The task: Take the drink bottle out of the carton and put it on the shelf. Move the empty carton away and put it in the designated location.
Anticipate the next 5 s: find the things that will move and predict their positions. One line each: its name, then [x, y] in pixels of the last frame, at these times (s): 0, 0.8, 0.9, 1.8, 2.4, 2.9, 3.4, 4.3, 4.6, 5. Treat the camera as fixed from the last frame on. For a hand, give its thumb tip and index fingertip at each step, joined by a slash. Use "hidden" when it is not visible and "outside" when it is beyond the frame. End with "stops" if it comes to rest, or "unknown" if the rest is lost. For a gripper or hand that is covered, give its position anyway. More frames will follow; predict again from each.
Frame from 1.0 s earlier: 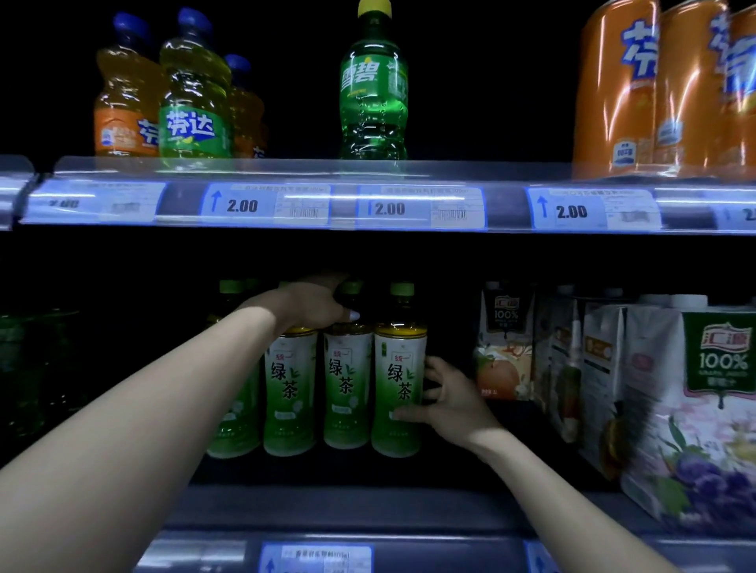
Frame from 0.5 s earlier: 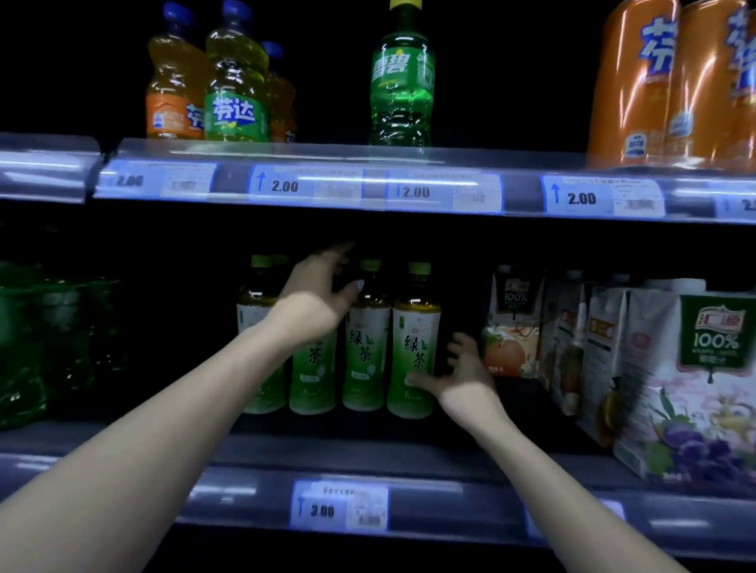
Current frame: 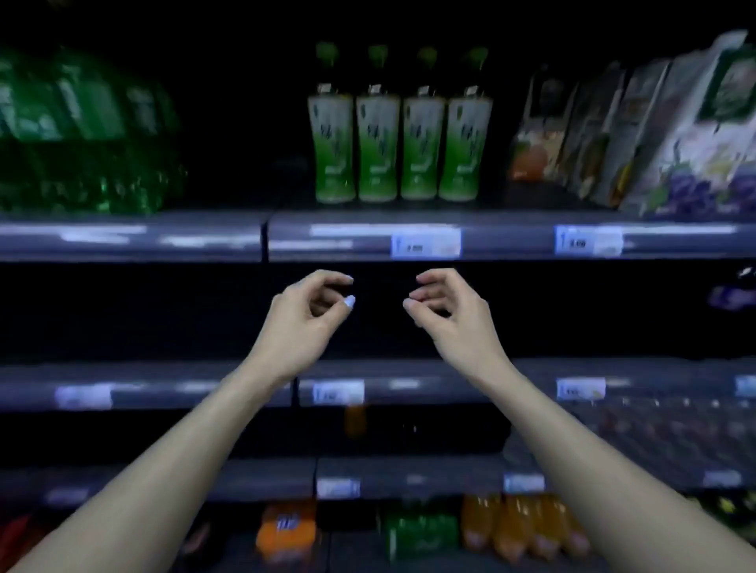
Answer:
left hand: [354, 301]/[359, 287] outside outside outside outside unknown
right hand: [404, 305]/[413, 286] outside outside outside outside outside unknown

